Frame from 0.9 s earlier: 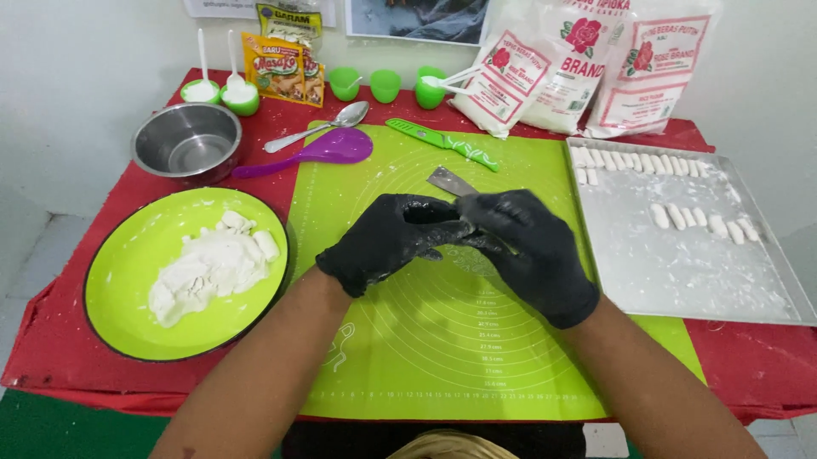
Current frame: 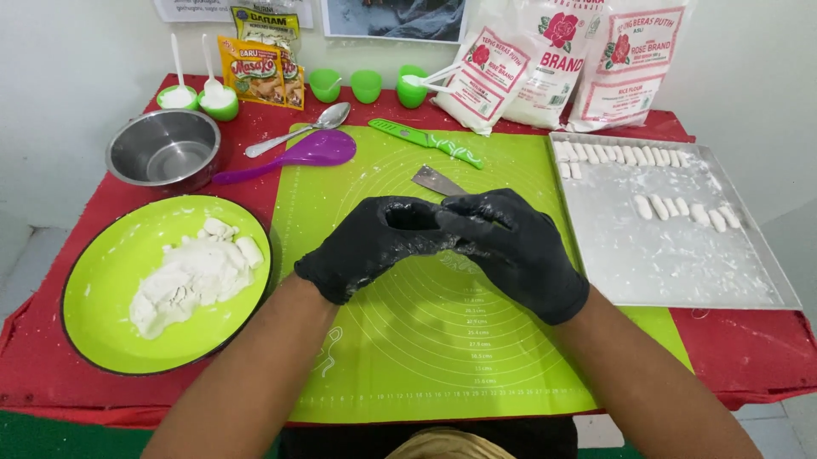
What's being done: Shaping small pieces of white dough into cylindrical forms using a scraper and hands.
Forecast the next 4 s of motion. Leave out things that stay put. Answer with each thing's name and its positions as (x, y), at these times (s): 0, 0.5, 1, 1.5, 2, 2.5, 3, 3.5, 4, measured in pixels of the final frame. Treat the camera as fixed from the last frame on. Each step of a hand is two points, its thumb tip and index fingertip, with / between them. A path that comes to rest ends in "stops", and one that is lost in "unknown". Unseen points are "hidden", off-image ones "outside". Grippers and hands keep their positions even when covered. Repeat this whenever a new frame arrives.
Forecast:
left hand: (448, 243)/(448, 215) (448, 241)/(448, 212) (454, 243)/(455, 219) (449, 243)/(449, 212) (450, 241)/(446, 201) (459, 247)/(460, 207) (452, 229)/(461, 188) (456, 234)/(462, 191) (446, 247)/(460, 202)

